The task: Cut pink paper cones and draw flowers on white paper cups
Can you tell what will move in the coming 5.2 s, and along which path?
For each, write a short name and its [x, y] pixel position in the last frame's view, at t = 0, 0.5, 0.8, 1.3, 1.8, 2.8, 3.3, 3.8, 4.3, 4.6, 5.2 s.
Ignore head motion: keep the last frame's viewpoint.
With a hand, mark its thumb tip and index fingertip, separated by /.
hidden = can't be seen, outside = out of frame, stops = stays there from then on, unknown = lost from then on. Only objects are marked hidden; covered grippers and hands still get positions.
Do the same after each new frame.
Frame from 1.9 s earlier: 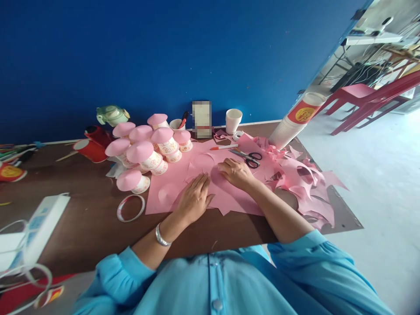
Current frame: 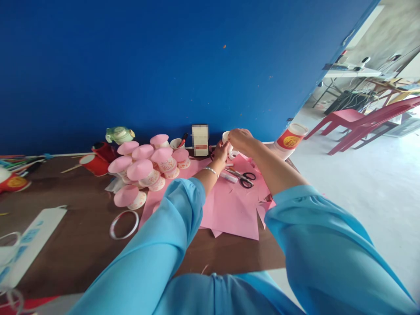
white paper cup: [227, 138] [223, 137] [199, 176] [174, 193] [199, 222] [195, 196] stops
left hand: [230, 137]/[229, 137] [230, 151]/[222, 141] [206, 185]/[200, 170] [182, 202]/[170, 186] [203, 236]/[201, 214] [197, 205]/[192, 189] [189, 203]/[185, 183] [156, 207]/[154, 196] [178, 214]/[182, 194] [168, 213]/[176, 200] [187, 204]/[192, 194]
right hand: [227, 146]/[228, 139] [236, 132]/[233, 141] [211, 178]/[214, 188] [202, 199]/[196, 195] [199, 179]/[197, 180] [211, 194]/[205, 192] [214, 193]/[209, 192] [233, 177]/[229, 174] [243, 173]/[242, 171] [245, 173]/[243, 171] [232, 173]/[228, 169]

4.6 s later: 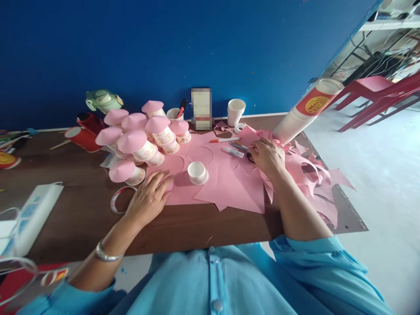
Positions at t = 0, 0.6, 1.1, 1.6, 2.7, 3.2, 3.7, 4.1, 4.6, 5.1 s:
white marker pen with red end: [224, 140] [224, 140] [220, 134] [202, 179] [213, 173] [224, 164] [225, 154] [232, 149] [225, 152] [217, 162]
red marker cap: [214, 141] [214, 141] [210, 135] [186, 178] [194, 182] [200, 186] [218, 163] [229, 161] stops
left hand: [168, 189]/[175, 176] [188, 180]/[193, 168] [187, 177]/[189, 169] [190, 185]/[188, 172] [186, 183]/[187, 191] [198, 188]/[201, 186] [192, 179]/[183, 168] [201, 183]/[190, 159] [192, 166]/[199, 160] [207, 181]/[209, 167]
right hand: [251, 147]/[249, 146] [237, 147]/[233, 144] [225, 135]/[222, 133] [207, 181]/[205, 181] [218, 170]/[212, 173] [213, 182]/[220, 171] [221, 165]/[215, 165] [231, 159]/[224, 156] [221, 162]/[211, 154] [212, 177]/[208, 168]

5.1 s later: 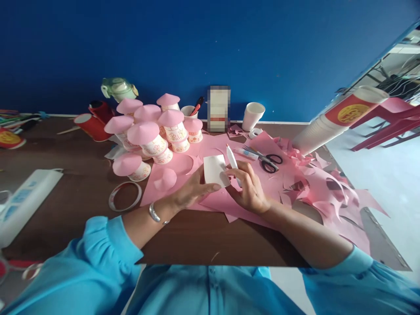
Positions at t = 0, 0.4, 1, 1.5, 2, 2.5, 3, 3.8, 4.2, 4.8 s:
white marker pen with red end: [234, 165] [237, 199] [252, 171] [263, 184] [254, 206] [253, 205] [252, 204] [250, 205] [265, 195] [254, 198]
left hand: [223, 185]/[224, 170] [212, 174]/[218, 157] [224, 181]/[227, 164] [228, 194]/[225, 166] [231, 196]/[224, 168] [228, 195]/[222, 168] [228, 194]/[222, 171] [226, 194]/[223, 170] [222, 185]/[225, 165] [226, 188]/[229, 159]
right hand: [225, 182]/[224, 170] [234, 201]/[224, 195] [248, 168]/[247, 172] [243, 181]/[244, 180] [233, 194]/[232, 196] [234, 192]/[232, 195] [231, 192]/[230, 195] [229, 194]/[229, 197] [241, 186]/[241, 182] [233, 190]/[234, 188]

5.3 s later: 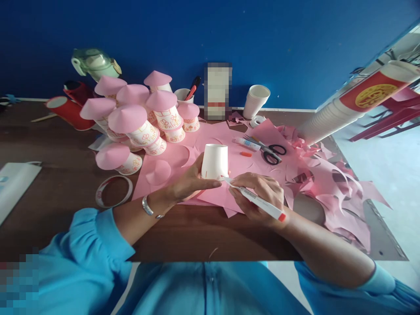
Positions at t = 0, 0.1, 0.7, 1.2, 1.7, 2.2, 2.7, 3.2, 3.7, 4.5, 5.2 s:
white marker pen with red end: [257, 200] [256, 200] [255, 201] [267, 197] [264, 196] [263, 196] [266, 194] [258, 201] [260, 198] [259, 197] [258, 191]
left hand: [226, 184]/[225, 152] [226, 185]/[225, 151] [227, 185]/[227, 153] [218, 177]/[225, 159] [218, 178]/[225, 162] [219, 179]/[226, 164] [215, 176]/[223, 150] [224, 186]/[225, 151] [219, 181]/[227, 163] [218, 182]/[227, 157] [215, 175]/[225, 155]
right hand: [232, 188]/[233, 189] [233, 187]/[233, 189] [230, 189]/[230, 192] [240, 184]/[241, 185] [239, 182]/[237, 184] [237, 183]/[237, 187] [240, 182]/[241, 177] [235, 189]/[234, 185] [236, 185]/[235, 186] [236, 185]/[236, 188] [237, 181]/[237, 174]

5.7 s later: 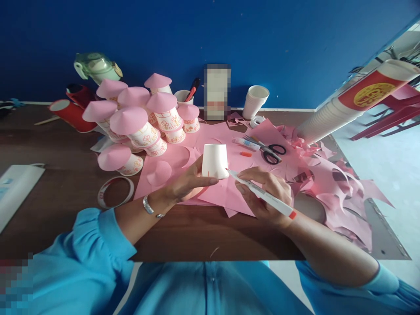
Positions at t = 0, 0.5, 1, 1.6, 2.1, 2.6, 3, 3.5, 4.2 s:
white marker pen with red end: [262, 194] [256, 201] [254, 199] [265, 198] [256, 194] [258, 206] [255, 204] [254, 201] [262, 191]
left hand: [222, 182]/[227, 157] [222, 183]/[231, 157] [222, 184]/[229, 155] [219, 183]/[225, 173] [222, 184]/[229, 157] [221, 182]/[230, 157] [222, 183]/[229, 153] [223, 184]/[229, 151] [215, 174]/[226, 157]
right hand: [238, 184]/[237, 180] [233, 187]/[231, 187] [232, 187]/[230, 186] [239, 184]/[238, 184] [235, 184]/[234, 180] [233, 190]/[232, 191] [232, 189]/[230, 189] [232, 187]/[230, 187] [238, 179]/[237, 173]

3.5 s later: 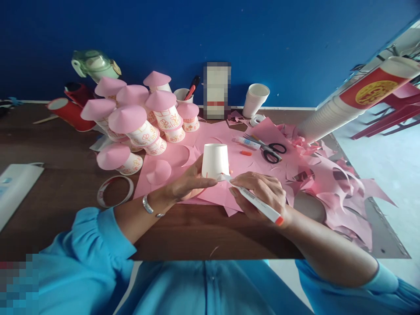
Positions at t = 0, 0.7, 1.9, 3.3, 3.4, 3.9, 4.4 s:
white marker pen with red end: [254, 200] [262, 190] [253, 202] [257, 200] stops
left hand: [223, 183]/[229, 150] [215, 173]/[226, 156] [227, 186]/[228, 153] [225, 187]/[226, 157] [225, 188]/[226, 159] stops
right hand: [232, 187]/[231, 187] [239, 179]/[237, 172] [229, 189]/[228, 188] [235, 188]/[232, 188] [234, 188]/[231, 188] [232, 188]/[229, 190] [234, 186]/[229, 184]

